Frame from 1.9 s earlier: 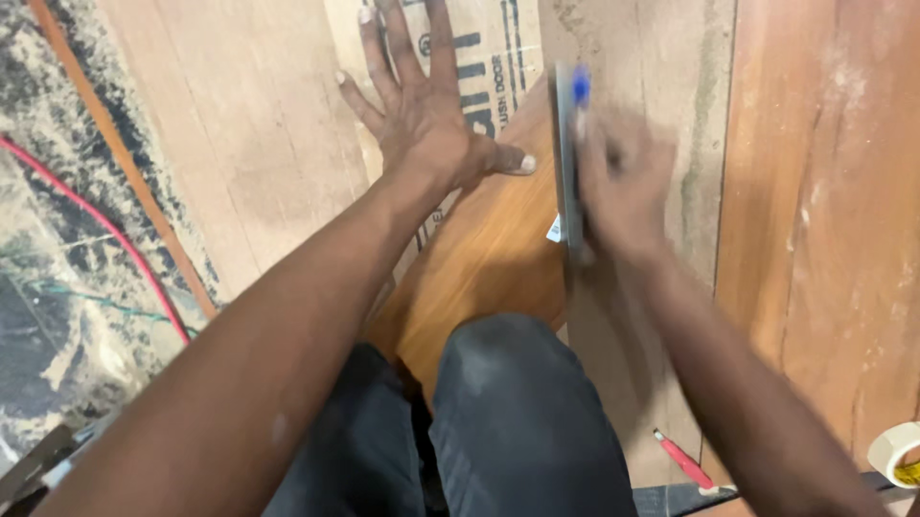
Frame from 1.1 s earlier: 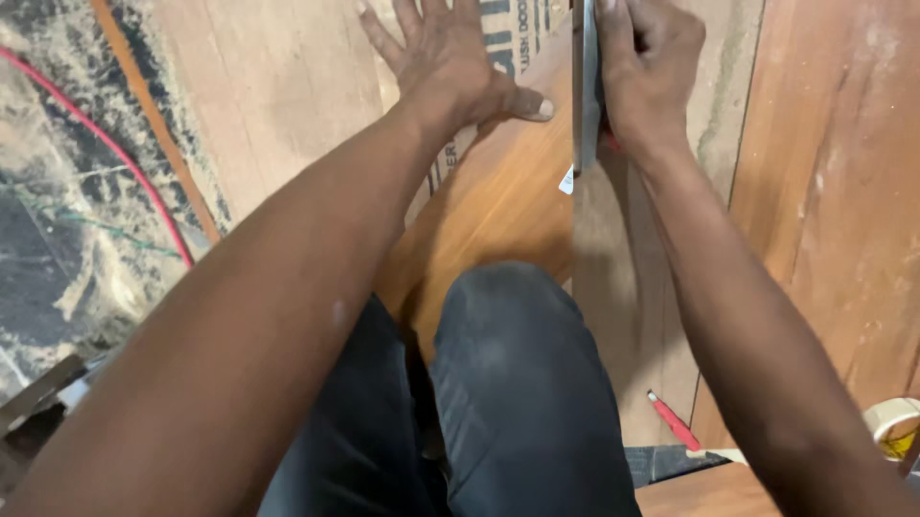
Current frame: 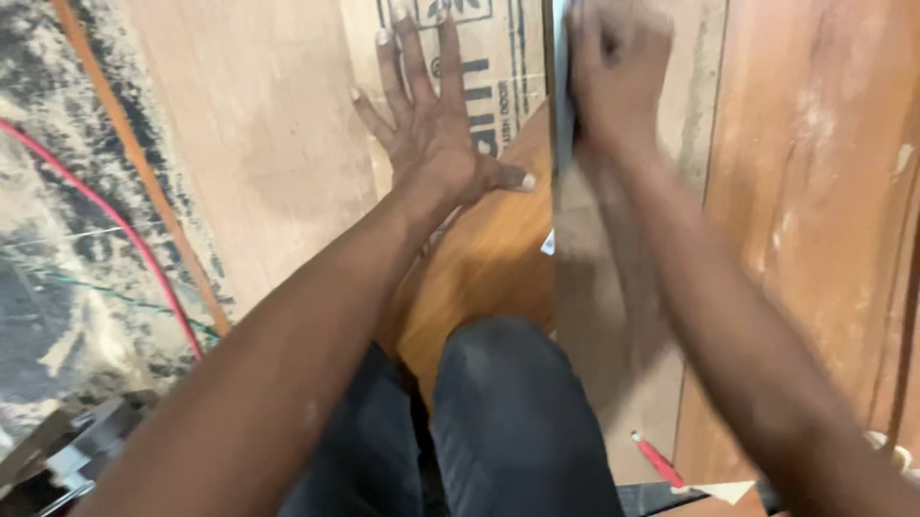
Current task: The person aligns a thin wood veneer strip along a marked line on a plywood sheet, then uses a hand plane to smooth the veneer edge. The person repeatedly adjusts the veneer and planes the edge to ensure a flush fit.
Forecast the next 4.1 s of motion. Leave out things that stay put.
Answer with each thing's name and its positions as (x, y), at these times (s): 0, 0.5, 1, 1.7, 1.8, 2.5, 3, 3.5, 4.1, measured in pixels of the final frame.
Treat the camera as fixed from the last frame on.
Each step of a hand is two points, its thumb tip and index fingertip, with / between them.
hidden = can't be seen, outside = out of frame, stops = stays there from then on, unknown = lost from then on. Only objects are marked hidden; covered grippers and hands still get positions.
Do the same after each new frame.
metal hand plane with blue knob: (563, 79) (567, 98) (570, 259) (575, 107) (614, 152) (656, 234) (573, 206) (576, 316) (567, 80)
left hand: (543, 194)/(453, 19) (533, 193)/(446, 28) (543, 184)/(450, 10) (534, 187)/(448, 26) (535, 184)/(450, 21) (531, 190)/(445, 27) (531, 187)/(456, 55) (530, 185)/(449, 36) (535, 186)/(444, 16)
right hand: (586, 42)/(586, 63) (582, 33)/(590, 60) (590, 196)/(600, 197) (599, 44)/(611, 92) (643, 106)/(644, 133) (650, 210)/(657, 222) (562, 182)/(569, 203) (563, 302)/(573, 301) (561, 30)/(572, 62)

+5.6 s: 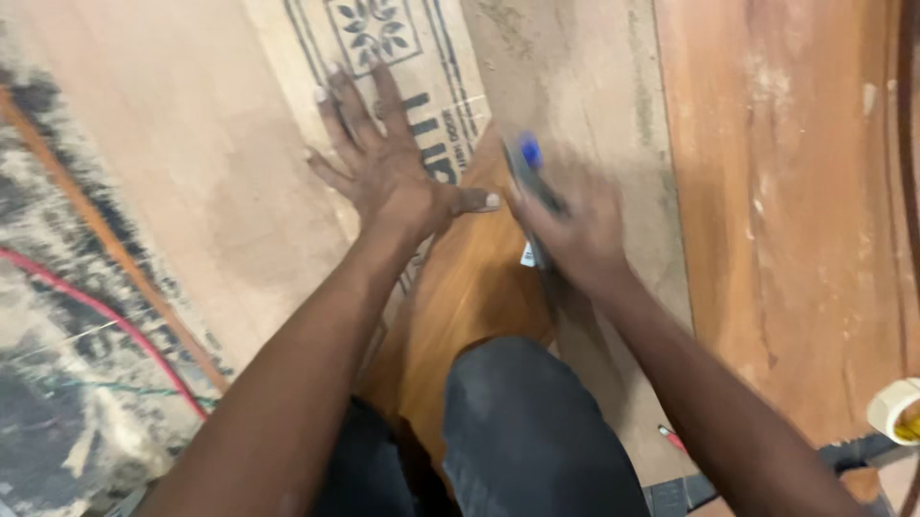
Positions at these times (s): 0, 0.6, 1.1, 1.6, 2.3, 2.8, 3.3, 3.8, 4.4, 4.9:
metal hand plane with blue knob: (535, 208) (555, 132) (592, 185) stops
left hand: (492, 201)/(363, 57) (491, 206)/(362, 62) (489, 208)/(365, 64) (491, 206)/(373, 72) (492, 204)/(378, 83) (488, 204)/(379, 83) (489, 203)/(387, 93) stops
right hand: (510, 196)/(513, 181) (540, 106)/(564, 108) (528, 261)/(537, 252) (521, 249)/(536, 244) (508, 295)/(522, 285) (583, 316)/(610, 326) (531, 267)/(535, 254) (530, 282)/(524, 260) (529, 294)/(523, 271) (522, 270)/(522, 256)

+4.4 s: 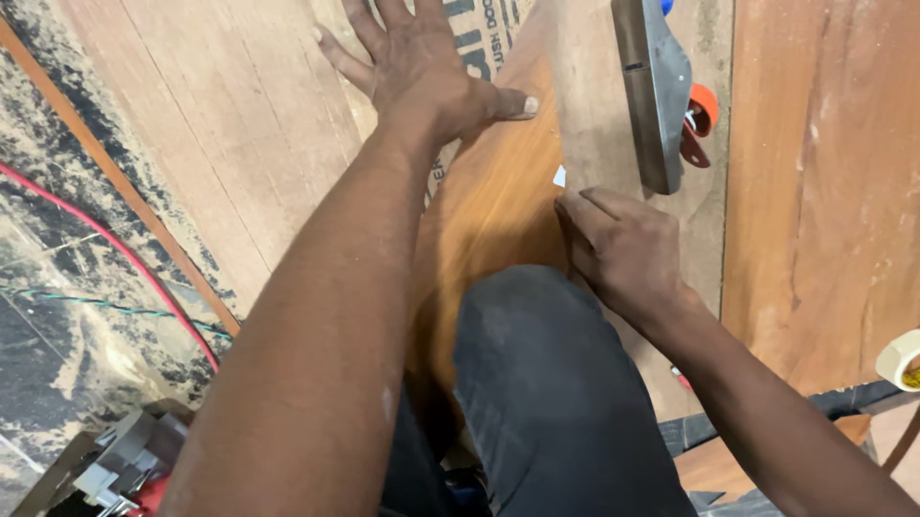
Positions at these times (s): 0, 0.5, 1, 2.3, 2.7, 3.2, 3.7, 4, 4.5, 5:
right hand: (564, 218)/(560, 192) (560, 190)/(562, 174) (563, 189)/(565, 174) (559, 197)/(569, 204) (558, 193)/(559, 179) (567, 198)/(558, 183) (567, 230)/(558, 208) (558, 203)/(564, 183) (573, 197)/(576, 197) (572, 170)/(567, 167)

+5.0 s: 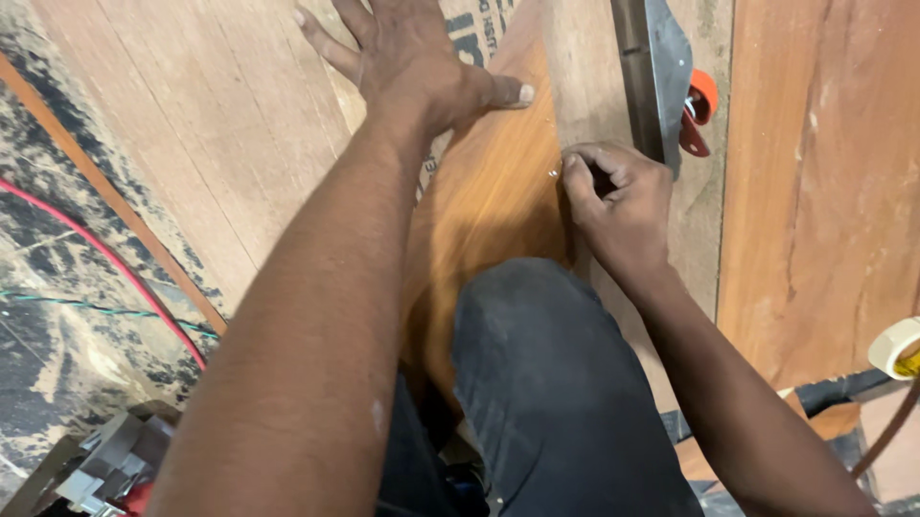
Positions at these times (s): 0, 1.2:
right hand: (573, 161)/(568, 157) (630, 221)/(643, 233)

